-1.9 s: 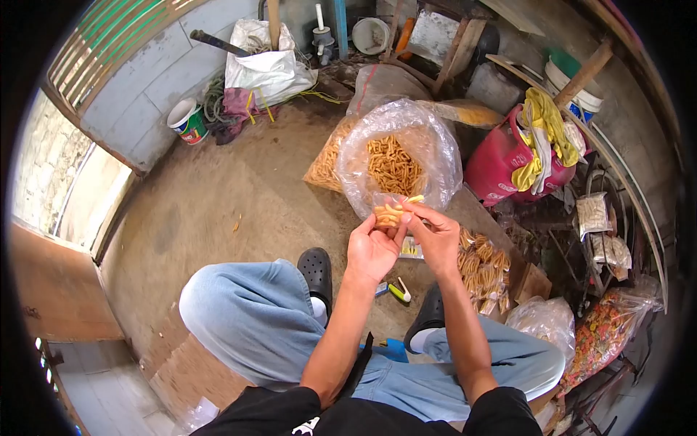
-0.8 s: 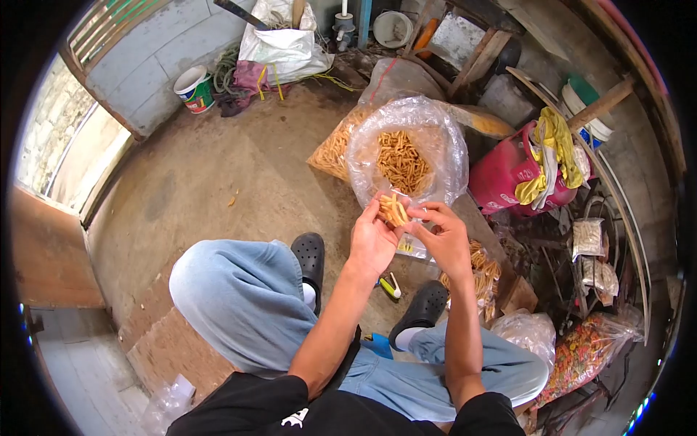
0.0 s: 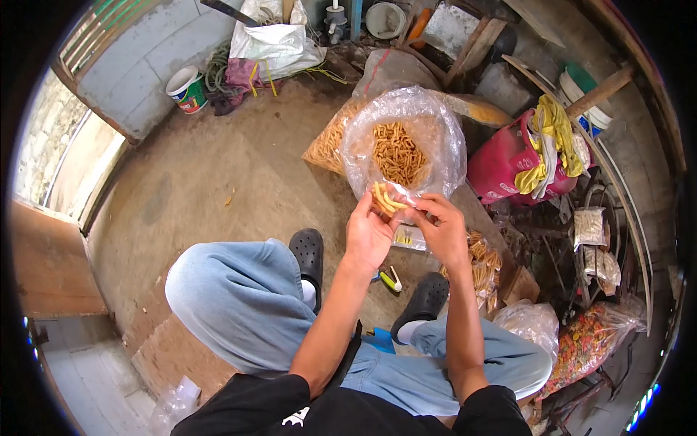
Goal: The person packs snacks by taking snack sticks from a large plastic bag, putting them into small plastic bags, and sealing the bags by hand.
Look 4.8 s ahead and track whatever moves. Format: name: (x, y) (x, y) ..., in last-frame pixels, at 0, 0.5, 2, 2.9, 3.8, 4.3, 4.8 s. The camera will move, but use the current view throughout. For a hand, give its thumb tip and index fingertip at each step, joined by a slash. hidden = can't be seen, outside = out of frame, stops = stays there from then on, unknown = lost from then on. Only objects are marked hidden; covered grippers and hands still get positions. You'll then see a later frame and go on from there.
small clear plastic bag of snack sticks: (389, 199) (379, 204) (357, 209) (361, 206) (387, 195) (392, 198) (393, 196)
few yellow snack sticks: hidden hidden hidden (417, 172) (419, 203) (399, 201) hidden
left hand: (367, 192)/(384, 185) (362, 194)/(375, 186) (343, 207)/(358, 194) (349, 202)/(361, 192) (367, 188)/(385, 175) (374, 190)/(386, 179) (377, 188)/(388, 179)
right hand: (410, 213)/(411, 200) (395, 206)/(396, 200) (409, 186)/(412, 186) (417, 173)/(419, 172) (433, 211)/(432, 199) (415, 218)/(417, 207) (409, 218)/(416, 204)

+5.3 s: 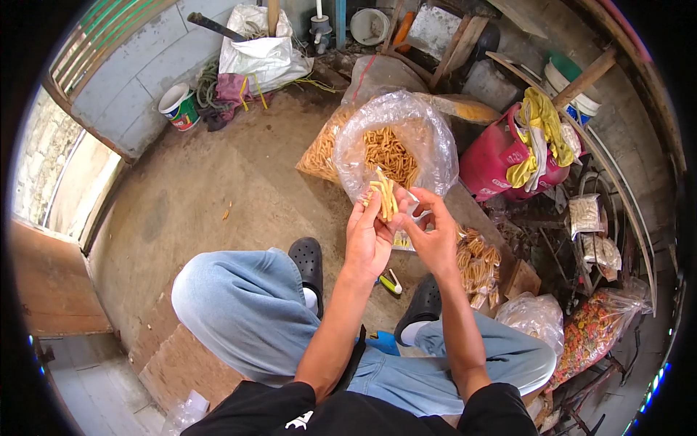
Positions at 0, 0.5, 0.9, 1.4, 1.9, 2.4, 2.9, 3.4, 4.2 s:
small clear plastic bag of snack sticks: (386, 197) (386, 197) (392, 198) (376, 222) (372, 216) (372, 208) (379, 199) (384, 199) (395, 215)
yellow snack stick: hidden hidden hidden hidden hidden (405, 164) (410, 203) hidden hidden
left hand: (372, 193)/(383, 183) (376, 194)/(384, 185) (387, 200)/(393, 188) (363, 216)/(377, 214) (360, 213)/(371, 204) (359, 205)/(372, 199) (367, 196)/(376, 190) (363, 197)/(374, 189) (394, 224)/(392, 195)
right hand: (398, 218)/(413, 191) (401, 219)/(409, 192) (410, 205)/(416, 195) (392, 221)/(391, 216) (404, 178)/(404, 173) (406, 170)/(405, 162) (431, 204)/(430, 195) (405, 203)/(409, 200) (421, 211)/(419, 203)

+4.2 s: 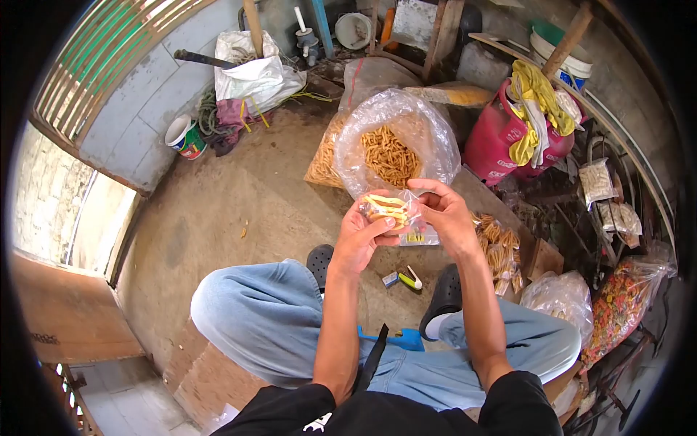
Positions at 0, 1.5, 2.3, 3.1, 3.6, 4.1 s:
small clear plastic bag of snack sticks: (389, 210) (392, 223) (370, 218) (365, 216) stops
left hand: (389, 219)/(385, 192) (377, 207)/(390, 210) (354, 205)/(362, 204) (344, 197)/(361, 208) stops
right hand: (413, 203)/(411, 195) (408, 203)/(401, 202) (416, 179)/(417, 179) (412, 173)/(414, 173) (413, 168)/(411, 166) (416, 171)/(416, 170)

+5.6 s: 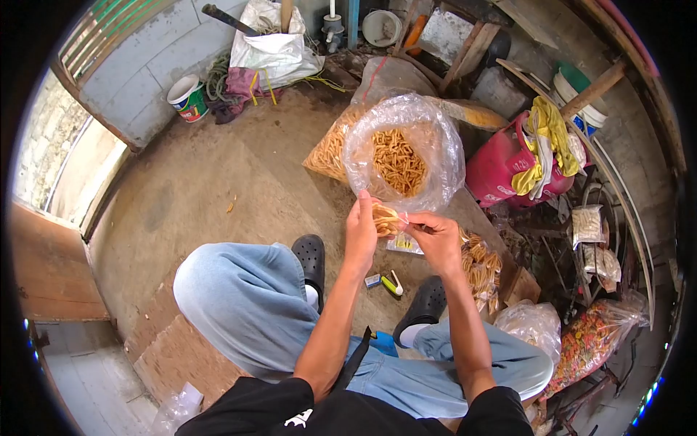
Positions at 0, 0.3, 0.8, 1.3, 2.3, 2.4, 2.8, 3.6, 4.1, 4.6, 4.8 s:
small clear plastic bag of snack sticks: (388, 220) (401, 224) (406, 225) (383, 222) (376, 209) (376, 209) (385, 215) (389, 224) (385, 218) (376, 214) (377, 213)
yellow snack stick: hidden hidden hidden hidden (406, 173) (409, 178) (428, 201) hidden hidden hidden hidden
left hand: (364, 194)/(380, 203) (387, 201)/(400, 205) (398, 203)/(403, 205) (377, 206)/(383, 206) (353, 188)/(376, 193) (353, 189)/(375, 193) (362, 194)/(385, 197) (368, 196)/(392, 204) (367, 196)/(382, 204) (356, 195)/(372, 202) (359, 193)/(374, 199)
right hand: (404, 224)/(401, 214) (420, 217)/(417, 209) (422, 218)/(420, 210) (439, 199)/(432, 195) (407, 176)/(408, 171) (413, 173)/(412, 171) (443, 201)/(444, 193) (403, 226)/(399, 216) (417, 210)/(402, 206) (420, 186)/(417, 182) (414, 179)/(412, 175)

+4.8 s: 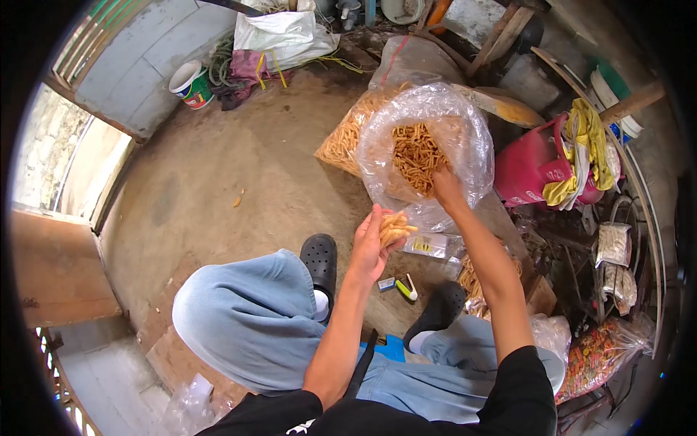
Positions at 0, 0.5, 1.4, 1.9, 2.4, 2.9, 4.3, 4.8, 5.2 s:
small clear plastic bag of snack sticks: (394, 229) (390, 226) (405, 244) (403, 243) (408, 246) (399, 241) (404, 253) (407, 252) (412, 251)
left hand: (374, 206)/(392, 212) (368, 206)/(387, 208) (377, 216)/(408, 218) (371, 216)/(404, 220) (405, 230)/(412, 225) (393, 228)/(395, 220) (410, 233)/(411, 232) (414, 237)/(413, 235) (416, 239)/(415, 235)
right hand: (438, 180)/(436, 175) (448, 171)/(446, 167) (432, 232)/(433, 223) (429, 235)/(437, 231) (425, 237)/(438, 226) (423, 245)/(426, 234) (424, 241)/(432, 242) (427, 247)/(426, 239) (418, 250)/(426, 250)

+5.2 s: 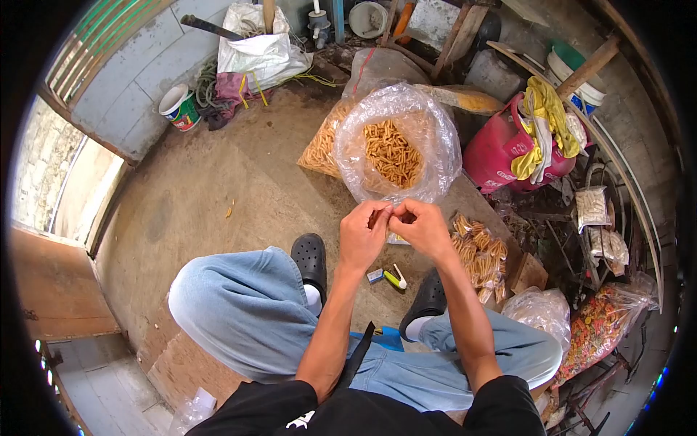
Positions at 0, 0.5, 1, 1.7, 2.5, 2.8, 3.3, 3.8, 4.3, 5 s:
left hand: (388, 208)/(387, 206) (387, 201)/(394, 198) (384, 201)/(389, 201) (382, 199)/(382, 204) (397, 212)/(389, 209) (403, 217)/(393, 210) (406, 219)/(398, 215) (410, 225)/(397, 217) (403, 218)/(391, 213) (381, 200)/(383, 201)
right hand: (392, 219)/(399, 220) (406, 207)/(403, 204) (404, 209)/(401, 204) (401, 210)/(403, 207) (434, 196)/(424, 194) (426, 210)/(424, 205) (420, 218)/(418, 209) (416, 215)/(412, 217) (427, 198)/(421, 207) (400, 210)/(397, 203)

